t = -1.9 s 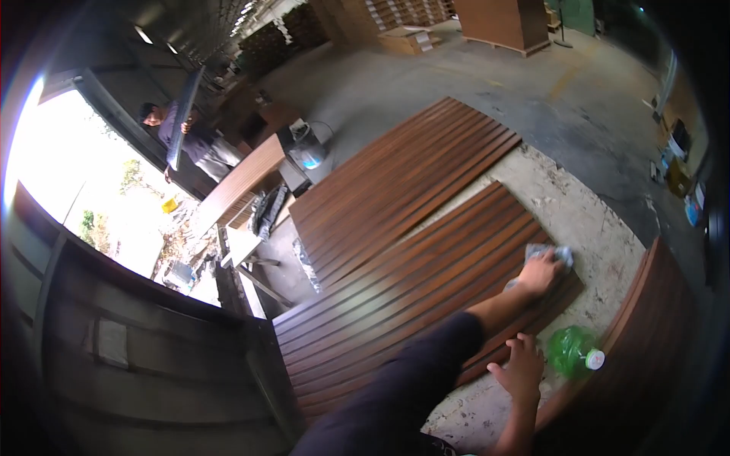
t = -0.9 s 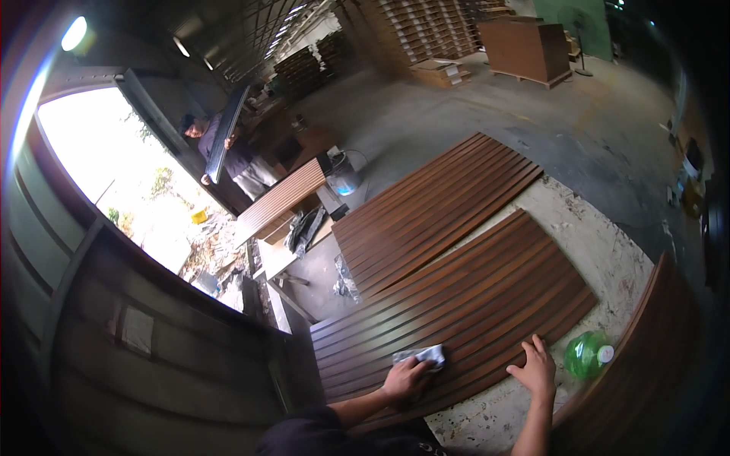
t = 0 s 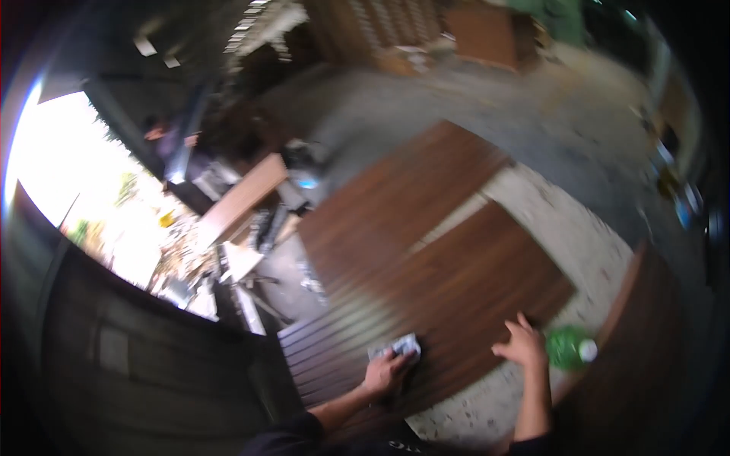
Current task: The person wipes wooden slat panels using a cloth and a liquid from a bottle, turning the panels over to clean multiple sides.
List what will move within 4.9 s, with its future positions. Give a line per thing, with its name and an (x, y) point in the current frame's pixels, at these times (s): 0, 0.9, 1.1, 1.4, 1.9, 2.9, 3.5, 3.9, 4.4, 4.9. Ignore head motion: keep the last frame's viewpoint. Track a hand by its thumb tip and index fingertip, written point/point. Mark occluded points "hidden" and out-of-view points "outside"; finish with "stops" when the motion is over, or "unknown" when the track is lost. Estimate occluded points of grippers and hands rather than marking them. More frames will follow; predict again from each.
grey-white wiping cloth: (399, 348) (497, 274) (521, 235) (454, 289) (484, 258) (462, 243) (410, 265) (481, 209) (400, 264) (466, 212)
left hand: (407, 367)/(412, 353) (500, 289)/(502, 278) (527, 245)/(527, 235) (462, 295)/(464, 283) (483, 274)/(486, 263) (463, 258)/(466, 246) (414, 275)/(414, 263) (487, 215)/(484, 211) (406, 275)/(403, 264) (477, 219)/(474, 216)
right hand: (493, 352)/(509, 323) (487, 337)/(499, 336) (482, 335)/(494, 329) (486, 336)/(508, 309) (488, 339)/(506, 319) (488, 337)/(507, 316) (486, 332)/(502, 319) (487, 337)/(501, 322) (493, 339)/(509, 324) (501, 333)/(515, 314)

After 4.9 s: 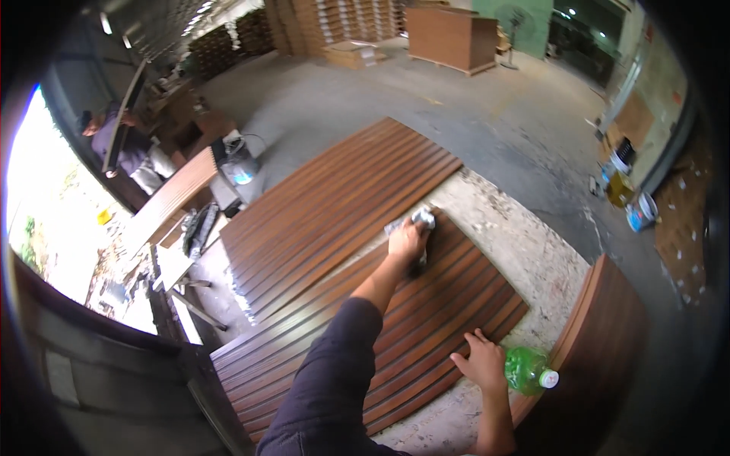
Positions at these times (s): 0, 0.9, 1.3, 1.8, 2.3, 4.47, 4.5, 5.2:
grey-white wiping cloth: (415, 223) (279, 355) (286, 346) (290, 361) (280, 361) (296, 362) (306, 365) (298, 314)
left hand: (427, 232)/(424, 228) (298, 365)/(293, 354) (304, 357)/(300, 348) (304, 374)/(300, 365) (293, 373)/(289, 363) (306, 377)/(307, 367) (319, 381)/(321, 371) (313, 330)/(312, 320)
right hand: (455, 356)/(469, 334) (418, 336)/(421, 309) unknown

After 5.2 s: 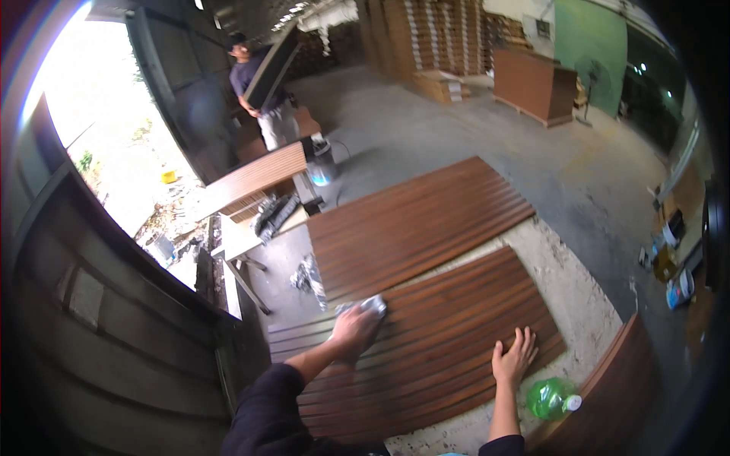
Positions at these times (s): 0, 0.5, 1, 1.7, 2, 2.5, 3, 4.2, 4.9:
grey-white wiping cloth: (366, 308) (500, 249) (489, 255) (500, 240) (437, 275) (485, 263) (235, 332) (319, 360) (347, 397)
left hand: (375, 325)/(376, 316) (510, 259)/(508, 254) (493, 268)/(494, 261) (511, 251)/(509, 247) (438, 290)/(442, 279) (492, 276)/(491, 269) (237, 338)/(233, 335) (318, 382)/(327, 368) (340, 418)/(352, 405)
right hand: (500, 345)/(521, 329) (496, 346)/(516, 331) (497, 348)/(519, 333) (492, 347)/(513, 329) (498, 344)/(519, 328) (495, 347)/(514, 332) (505, 342)/(523, 328) (358, 450)/(386, 446) (393, 443)/(422, 428)

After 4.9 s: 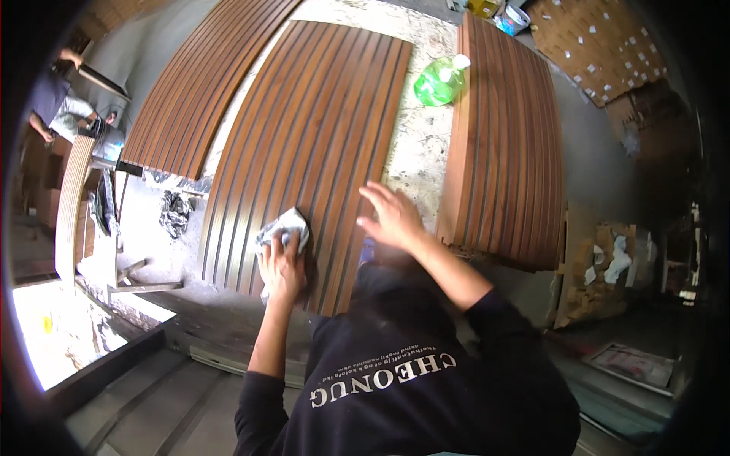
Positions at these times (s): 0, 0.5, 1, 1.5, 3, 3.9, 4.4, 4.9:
grey-white wiping cloth: (284, 231) (304, 257) (368, 68) (370, 61) (250, 355) (144, 326) (80, 209) (86, 208)
brown wooden slat panel: (308, 154) (308, 154) (308, 154) (308, 154) (308, 154) (249, 138) (239, 127) (249, 130)
left hand: (301, 256)/(296, 233) (321, 275)/(317, 252) (372, 76)/(370, 64) (374, 71)/(376, 59) (235, 344)/(229, 338) (124, 344)/(122, 322) (103, 211)/(103, 206) (109, 206)/(108, 200)
right hand: (361, 223)/(366, 189) (392, 126)/(395, 103) (381, 142)/(387, 118) (376, 144)/(377, 150) (406, 136)/(414, 143) (337, 236)/(308, 219) (317, 226)/(290, 236) (341, 221)/(313, 227)

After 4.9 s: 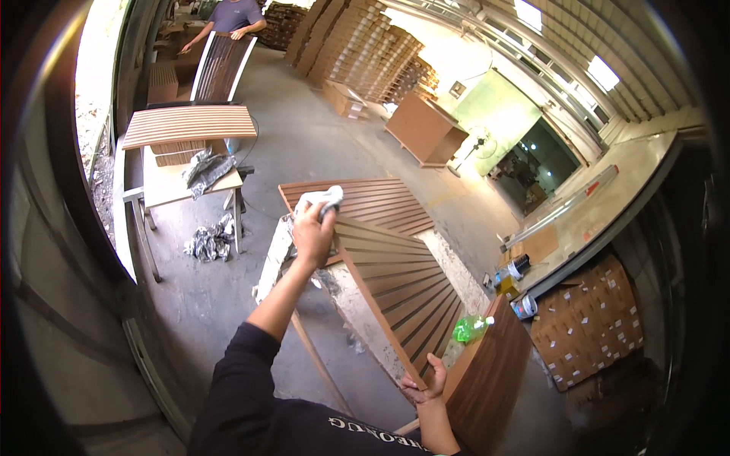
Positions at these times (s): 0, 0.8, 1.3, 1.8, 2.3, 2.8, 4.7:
grey-white wiping cloth: (322, 203) (306, 312) (273, 283) (273, 296) (366, 284) (478, 263) outside
brown wooden slat panel: (399, 285) (386, 308) (378, 280) (380, 282) (404, 296) (412, 284) (393, 131)
left hand: (339, 228)/(337, 224) (313, 269)/(316, 264) (292, 262)/(288, 236) (283, 280)/(278, 260) (360, 292)/(366, 274) (495, 273)/(507, 259) outside
right hand: (431, 353)/(413, 348) (380, 380)/(370, 374) (407, 339)/(404, 336) (516, 268)/(507, 264) (514, 273)/(507, 269) (499, 265)/(493, 259) (481, 266)/(472, 253)

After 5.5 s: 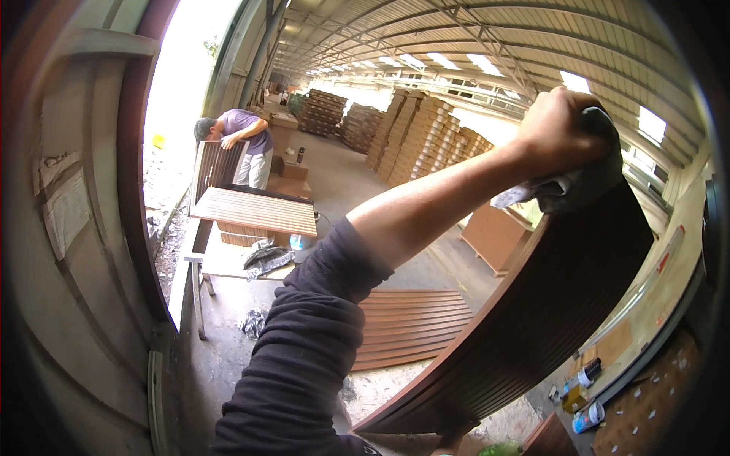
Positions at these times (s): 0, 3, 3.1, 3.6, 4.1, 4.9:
grey-white wiping cloth: (570, 177) (253, 239) (245, 232) (258, 284) (268, 303) (184, 360)
brown wooden slat panel: (530, 313) (508, 298) (504, 307) (449, 374) (453, 384) (418, 387)
left hand: (602, 146)/(597, 128) (308, 292)/(298, 281) (304, 290)/(295, 280) (310, 346)/(311, 337) (317, 363)/(313, 352) (172, 329)/(178, 322)
right hand: (478, 412)/(465, 401) (703, 236)/(691, 230) (680, 261)/(670, 254) (582, 338)/(571, 336) (553, 359)/(538, 360) (356, 369)/(364, 343)

